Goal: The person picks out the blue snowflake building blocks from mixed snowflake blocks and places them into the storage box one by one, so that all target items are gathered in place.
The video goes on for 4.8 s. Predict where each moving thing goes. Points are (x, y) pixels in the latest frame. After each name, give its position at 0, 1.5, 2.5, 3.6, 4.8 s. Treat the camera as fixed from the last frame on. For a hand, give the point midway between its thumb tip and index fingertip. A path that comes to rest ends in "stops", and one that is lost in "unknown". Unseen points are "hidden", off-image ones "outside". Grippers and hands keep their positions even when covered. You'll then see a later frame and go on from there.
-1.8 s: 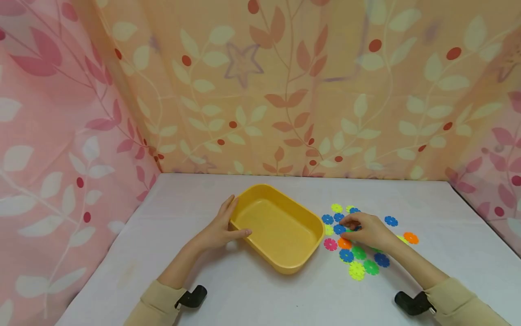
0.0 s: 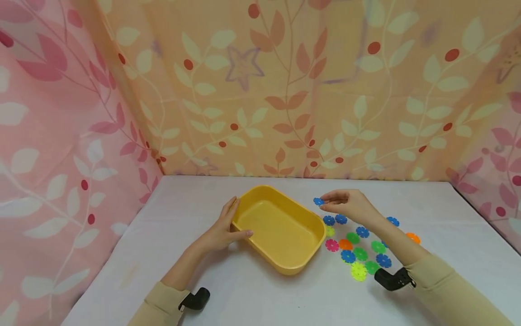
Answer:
blue snowflake block: (319, 201) (245, 220) stops
right hand: (320, 204) (246, 221) (243, 220) (325, 202) (366, 235)

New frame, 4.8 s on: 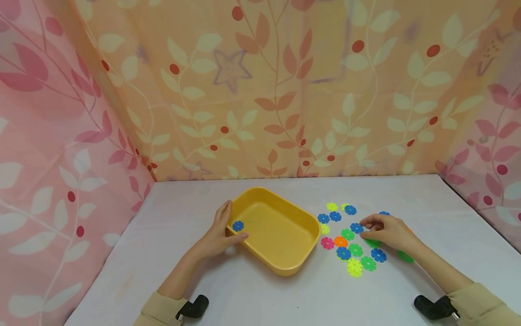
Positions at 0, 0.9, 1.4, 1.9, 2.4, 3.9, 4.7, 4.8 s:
blue snowflake block: (357, 228) (356, 228) (357, 228) (352, 220) (326, 207) (241, 211) (245, 218) (245, 218)
right hand: (360, 232) (360, 232) (361, 231) (357, 223) (331, 208) (245, 211) (248, 219) (248, 218)

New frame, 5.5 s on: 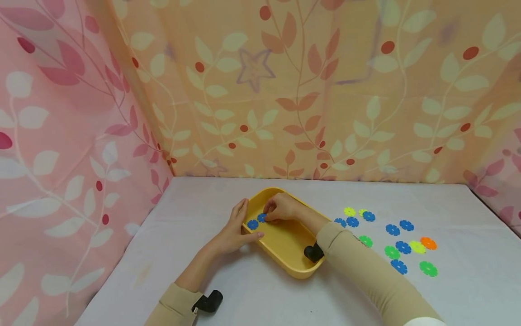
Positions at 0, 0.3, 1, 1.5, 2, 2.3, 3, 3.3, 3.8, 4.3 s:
right hand: (264, 218) (262, 210) (298, 181) (340, 205) (359, 222) stops

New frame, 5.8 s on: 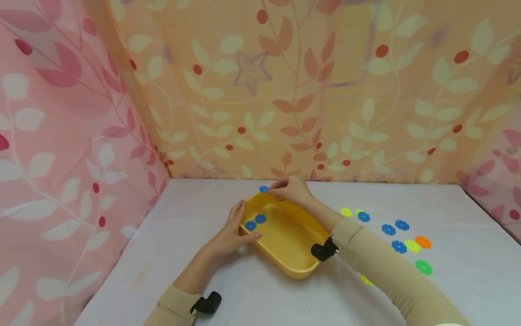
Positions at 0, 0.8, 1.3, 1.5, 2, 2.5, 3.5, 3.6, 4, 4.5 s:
blue snowflake block: (264, 189) (267, 214) stops
right hand: (268, 191) (271, 215) (275, 217) (274, 217) (273, 215) (273, 214) (270, 207) (270, 202) (297, 190) (355, 212)

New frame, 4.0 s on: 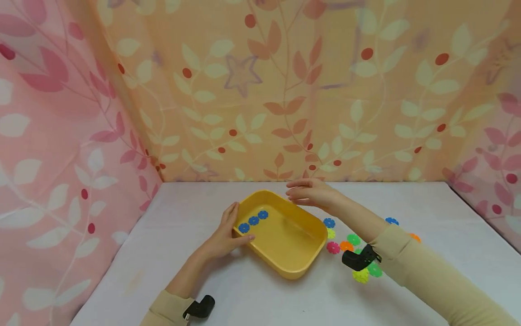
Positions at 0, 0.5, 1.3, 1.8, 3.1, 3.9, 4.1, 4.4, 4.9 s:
blue snowflake block: hidden (350, 258) (350, 258) (347, 256) (345, 256) (342, 243) (337, 231) (314, 220) (269, 219)
right hand: (288, 191) (345, 211) (351, 260) (350, 260) (348, 260) (347, 246) (340, 234) (318, 223) (272, 221)

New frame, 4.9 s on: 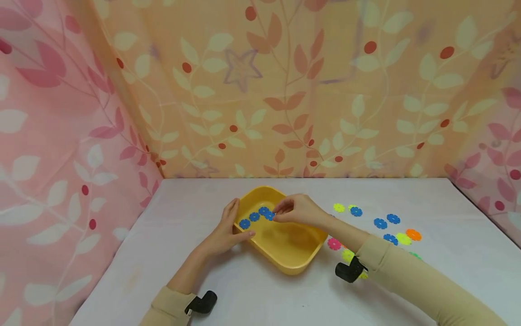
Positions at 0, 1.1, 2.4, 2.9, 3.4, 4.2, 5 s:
blue snowflake block: (269, 216) (257, 233) stops
blue snowflake block: (380, 224) (380, 224) (380, 224) (380, 224) (380, 224) (381, 222) (356, 210)
right hand: (273, 218) (256, 235) (353, 205) (382, 218) (383, 225) (381, 225) (357, 210)

